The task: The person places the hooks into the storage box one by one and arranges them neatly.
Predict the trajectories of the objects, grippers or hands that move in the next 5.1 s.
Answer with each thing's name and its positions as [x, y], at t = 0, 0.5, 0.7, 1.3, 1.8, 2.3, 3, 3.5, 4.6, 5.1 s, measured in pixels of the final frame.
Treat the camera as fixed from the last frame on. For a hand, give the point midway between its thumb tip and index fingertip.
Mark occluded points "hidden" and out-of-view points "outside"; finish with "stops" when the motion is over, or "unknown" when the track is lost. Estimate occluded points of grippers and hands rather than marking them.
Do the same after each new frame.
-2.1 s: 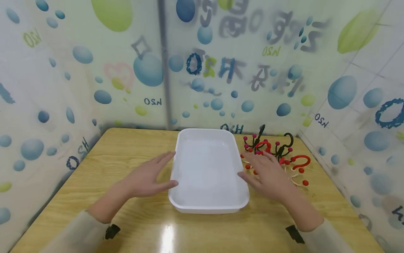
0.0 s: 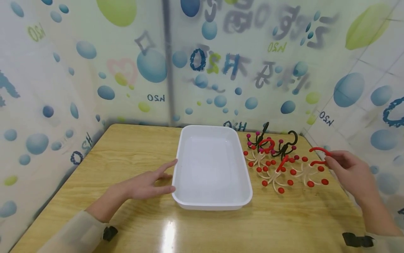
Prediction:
beige multi-arm hook with red top: [307, 172] [313, 184] [303, 183] [249, 161] [214, 144] [200, 144] stops
right hand: [322, 157] [325, 164] [315, 164] [258, 143] [218, 129] [202, 130] [201, 130] [215, 124] [284, 154] [284, 159]

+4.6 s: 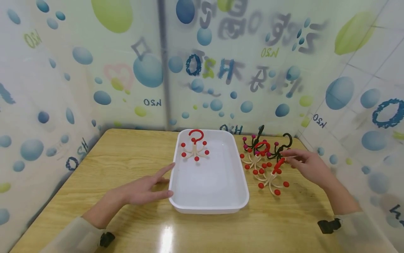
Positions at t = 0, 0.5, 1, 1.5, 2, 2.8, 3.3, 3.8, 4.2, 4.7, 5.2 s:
beige multi-arm hook with red top: [271, 177] [270, 176] [271, 177] [272, 176] [267, 171] [225, 144] [217, 143] [217, 146] stops
right hand: [279, 156] [279, 161] [279, 163] [282, 161] [278, 153] [233, 129] [223, 129] [224, 130] [222, 134] [222, 134] [227, 133]

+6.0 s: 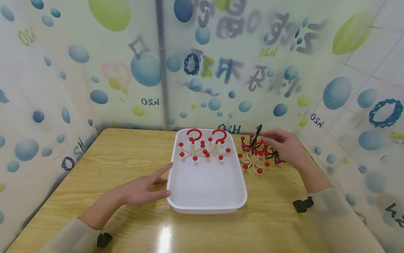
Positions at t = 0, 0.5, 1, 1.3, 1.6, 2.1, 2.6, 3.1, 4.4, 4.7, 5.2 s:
beige multi-arm hook with red top: [252, 160] [253, 160] [253, 160] [254, 160] [256, 161] [260, 163] [240, 162] [210, 162] [194, 166] stops
right hand: [259, 137] [262, 144] [260, 145] [261, 144] [263, 146] [268, 144] [246, 144] [217, 145] [197, 151] [197, 151] [204, 150]

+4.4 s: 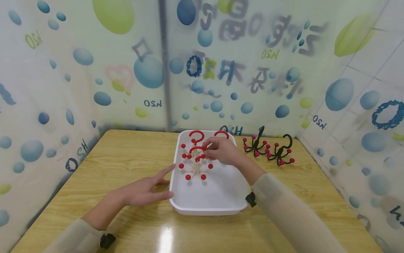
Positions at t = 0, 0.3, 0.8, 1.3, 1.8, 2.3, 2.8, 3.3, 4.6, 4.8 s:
black multi-arm hook with pink tips: [280, 152] [280, 152] [280, 152] [280, 152] [280, 152] [280, 152] [280, 152] [281, 150] [264, 157] [253, 156]
right hand: [200, 152] [199, 152] [206, 151] [228, 155] [255, 159] [283, 155] [290, 142] [287, 140] [270, 142] [260, 140]

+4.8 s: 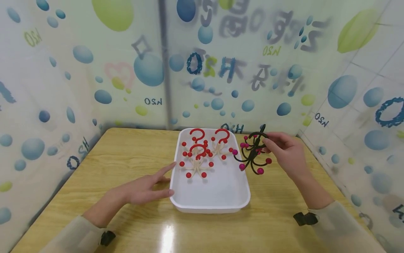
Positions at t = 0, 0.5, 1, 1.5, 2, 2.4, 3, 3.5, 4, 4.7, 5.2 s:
black multi-arm hook with pink tips: [252, 155] [227, 157] [223, 159] [220, 166] stops
right hand: [261, 138] [233, 143] [225, 147] [224, 151] [225, 152] [230, 152] [246, 151] [267, 138] [265, 128] [260, 128] [262, 129]

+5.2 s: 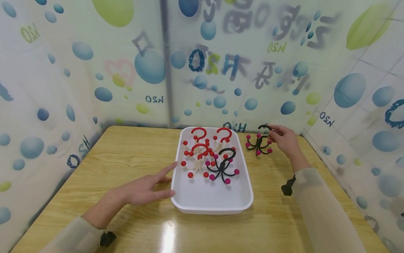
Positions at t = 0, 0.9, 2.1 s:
black multi-arm hook with pink tips: [259, 142] [274, 160] [218, 181]
right hand: [265, 128] [283, 143] [224, 166]

